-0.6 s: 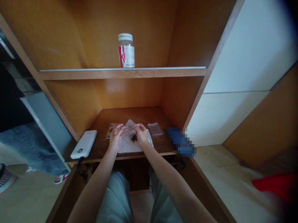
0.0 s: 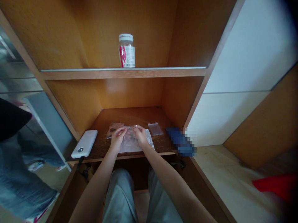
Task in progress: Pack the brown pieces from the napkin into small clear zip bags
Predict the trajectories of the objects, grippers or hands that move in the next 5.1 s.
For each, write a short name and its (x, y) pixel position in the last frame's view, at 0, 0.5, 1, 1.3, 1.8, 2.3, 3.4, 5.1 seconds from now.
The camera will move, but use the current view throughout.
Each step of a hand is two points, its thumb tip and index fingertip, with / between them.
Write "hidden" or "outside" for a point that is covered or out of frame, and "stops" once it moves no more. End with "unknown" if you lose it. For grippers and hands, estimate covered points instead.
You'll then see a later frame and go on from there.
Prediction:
small clear zip bag: (129, 134) (128, 135) (128, 135) (128, 135) (128, 136) (128, 135) (125, 127) (153, 127)
left hand: (128, 130)/(127, 130) (124, 128)/(125, 128) (126, 130)/(126, 129) (126, 130)/(125, 130) (127, 131)/(126, 129) (126, 130)/(126, 129) (118, 128)/(119, 126) (120, 136)/(118, 130)
right hand: (134, 128)/(134, 131) (134, 127)/(132, 131) (132, 128)/(131, 131) (130, 130)/(129, 131) (129, 131)/(127, 130) (129, 129)/(128, 130) (133, 127)/(130, 125) (152, 125)/(151, 126)

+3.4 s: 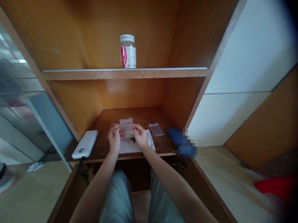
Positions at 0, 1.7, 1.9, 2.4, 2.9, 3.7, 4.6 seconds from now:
small clear zip bag: (127, 128) (154, 127) stops
small clear zip bag: (111, 131) (116, 131) (116, 131) (116, 130) (112, 124) (121, 128) (118, 131)
left hand: (119, 128)/(120, 126) (120, 137)/(118, 130) (120, 135)/(119, 130) (120, 133)/(119, 134) (105, 122)/(106, 120) (119, 133)/(116, 123) (121, 132)/(123, 131)
right hand: (134, 128)/(130, 125) (153, 126)/(152, 126) (153, 126)/(152, 126) (154, 127)/(152, 126) (154, 127)/(152, 127) (130, 130)/(128, 128) (124, 133)/(122, 131)

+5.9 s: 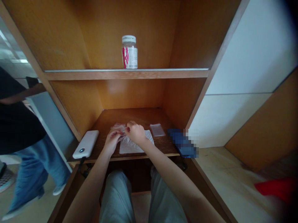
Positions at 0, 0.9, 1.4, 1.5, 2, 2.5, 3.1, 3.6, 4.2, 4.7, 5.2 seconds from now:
left hand: (122, 133)/(120, 135) (120, 131)/(120, 131) (120, 132)/(119, 129) (120, 132)/(119, 129) (120, 132)/(120, 128) (127, 139)/(129, 133) (125, 136)/(124, 126) (124, 133)/(125, 127) (126, 135)/(127, 129) (129, 137)/(129, 131) (130, 135)/(130, 131)
right hand: (128, 129)/(127, 129) (129, 127)/(125, 126) (130, 131)/(127, 129) (131, 130)/(128, 128) (130, 134)/(125, 133) (125, 133)/(130, 139) (126, 137)/(120, 133) (131, 128)/(128, 130) (140, 121)/(134, 123) (139, 123)/(130, 126) (138, 124)/(129, 128)

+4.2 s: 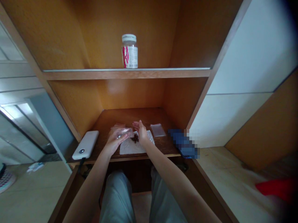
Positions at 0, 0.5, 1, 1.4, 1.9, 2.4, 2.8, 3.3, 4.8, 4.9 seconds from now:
small clear zip bag: (125, 133) (126, 132) (125, 131) (124, 128) (128, 125) (129, 132) (128, 133) (127, 135) (127, 141) (127, 141)
right hand: (141, 121)/(134, 123) (140, 123)/(130, 126) (139, 124)/(129, 128) (133, 127)/(132, 129) (138, 124)/(137, 126) (136, 127)/(132, 127) (133, 129)/(132, 132) (132, 129)/(130, 130) (128, 134)/(126, 134) (128, 134)/(126, 134)

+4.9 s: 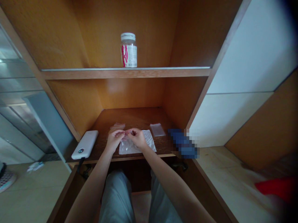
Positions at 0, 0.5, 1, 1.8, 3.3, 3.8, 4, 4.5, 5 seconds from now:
small clear zip bag: (127, 141) (126, 134) (126, 134) (149, 123) (158, 129) stops
left hand: (126, 133)/(125, 132) (122, 130)/(122, 129) (121, 130)/(121, 129) (120, 130)/(122, 130) (121, 134)/(119, 127) (120, 133)/(119, 130) (120, 133)/(119, 130) (118, 131)/(115, 131) unknown
right hand: (127, 134)/(126, 133) (131, 129)/(128, 130) (133, 127)/(132, 122) (149, 120)/(150, 118) (146, 126)/(141, 125) (145, 128)/(141, 128) stops

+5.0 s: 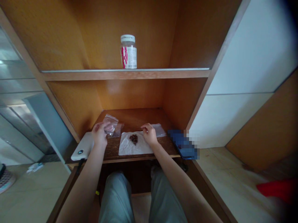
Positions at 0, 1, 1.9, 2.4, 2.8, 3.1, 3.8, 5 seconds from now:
small clear zip bag: (117, 132) (120, 138) (116, 142) (116, 140) (115, 139) (115, 140) (117, 134) (117, 138)
right hand: (145, 129)/(141, 129) (125, 135)/(123, 135) (119, 138)/(118, 140) (118, 138)/(119, 139) (120, 134)/(122, 134) (119, 135)/(117, 134) (121, 130)/(126, 134) (119, 138)/(119, 140)

